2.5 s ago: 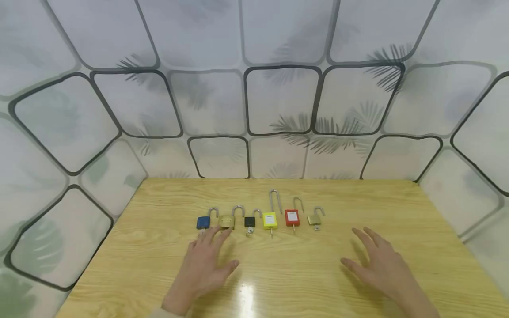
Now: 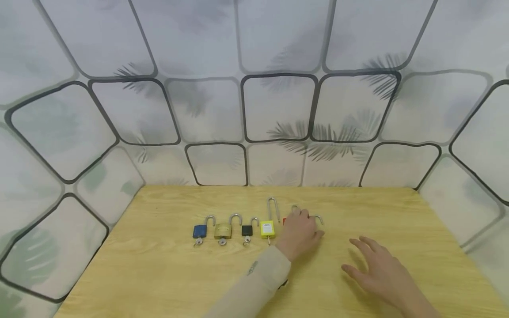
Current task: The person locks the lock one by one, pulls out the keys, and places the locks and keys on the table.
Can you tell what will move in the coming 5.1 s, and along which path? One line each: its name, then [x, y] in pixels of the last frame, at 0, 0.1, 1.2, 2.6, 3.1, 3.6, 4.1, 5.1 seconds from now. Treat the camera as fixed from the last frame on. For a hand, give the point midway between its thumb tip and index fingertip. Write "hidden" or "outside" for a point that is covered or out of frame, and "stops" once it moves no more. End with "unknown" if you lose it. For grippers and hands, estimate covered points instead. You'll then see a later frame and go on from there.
small brass padlock: [315, 227] [315, 226] [317, 229] [306, 238] [304, 239] [300, 237] [300, 238] [298, 242]
small silver key: hidden hidden [315, 242] [305, 251] [304, 251] [299, 249] [300, 251] [299, 255]
left hand: [314, 230] [314, 232] [318, 229] [305, 242] [305, 241] [300, 238] stops
right hand: [346, 253] [347, 253] [352, 234] [309, 219] [303, 223] [302, 231] [302, 231] [299, 239]

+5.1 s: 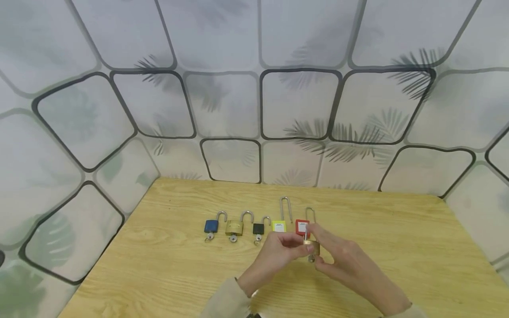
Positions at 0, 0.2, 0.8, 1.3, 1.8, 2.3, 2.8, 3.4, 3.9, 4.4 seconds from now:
small brass padlock: [312, 246] [311, 246] [301, 238] [302, 234] [302, 234] [305, 237] [301, 234] [303, 234] [304, 233] hidden
small silver key: [312, 259] [311, 259] [304, 250] [305, 246] stops
left hand: [313, 245] [312, 246] [304, 237] [302, 232] [303, 235] [305, 237] [303, 233] stops
right hand: [313, 243] [311, 244] [314, 241] [308, 251] [303, 250] [305, 254] [302, 249] [303, 250] [307, 252] [307, 257]

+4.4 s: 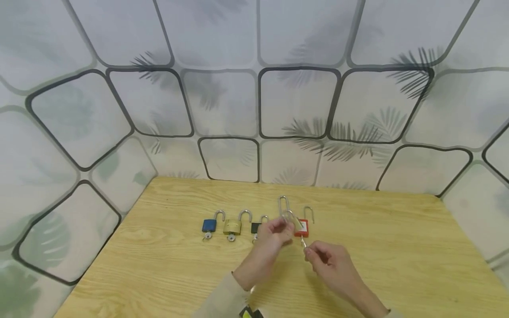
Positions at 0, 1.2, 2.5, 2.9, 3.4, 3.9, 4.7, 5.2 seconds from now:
small brass padlock: hidden [275, 223] [278, 227] [285, 231] [294, 232] [317, 230] [323, 229] [326, 229]
small silver key: [305, 245] [330, 247] stops
right hand: [306, 256] [335, 256] [335, 255] [335, 257] [340, 245] [349, 240] [354, 241] [354, 241]

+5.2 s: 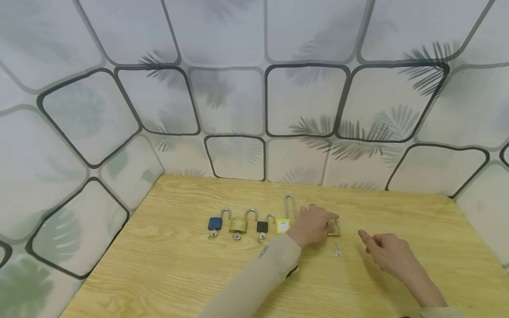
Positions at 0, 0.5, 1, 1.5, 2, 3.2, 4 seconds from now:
red padlock: [308, 227] [308, 227] [308, 227] [308, 226] [310, 228] [316, 225] [330, 240]
silver key with wide head: [308, 241] [308, 241] [308, 241] [308, 239] [310, 242] hidden [323, 253]
left hand: [337, 223] [335, 222] [306, 219] [306, 228] [310, 231] [317, 229] [329, 242]
right hand: [362, 242] [363, 244] [363, 243] [360, 243] [359, 244] [355, 230] [350, 215]

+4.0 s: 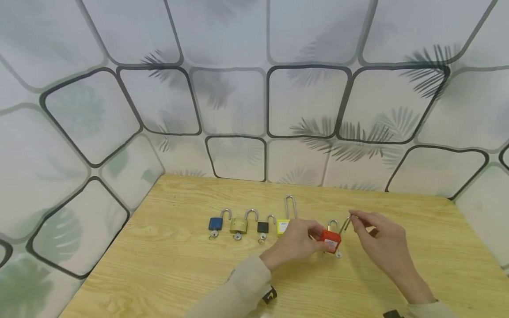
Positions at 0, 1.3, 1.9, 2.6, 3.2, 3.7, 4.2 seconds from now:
red padlock: [331, 241] [332, 245] [321, 246] [316, 245] [307, 227] stops
silver key with wide head: [324, 254] [325, 259] [316, 259] [314, 259] [315, 244] stops
left hand: [330, 243] [333, 245] [322, 245] [317, 242] [307, 224] stops
right hand: [351, 216] [340, 220] [324, 226] [324, 226] [323, 244] [316, 246] [317, 247]

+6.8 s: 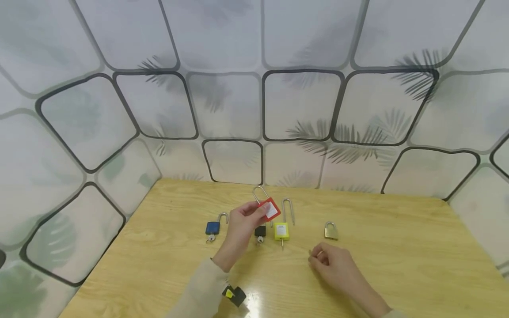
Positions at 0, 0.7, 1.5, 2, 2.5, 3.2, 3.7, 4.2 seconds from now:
red padlock: [270, 209] [275, 216] [277, 221] [293, 227] [305, 228] stops
left hand: [267, 205] [272, 211] [275, 215] [294, 222] [305, 222] [304, 227] stops
right hand: [310, 259] [302, 261] [312, 253] [342, 234] [346, 237] [347, 241] stops

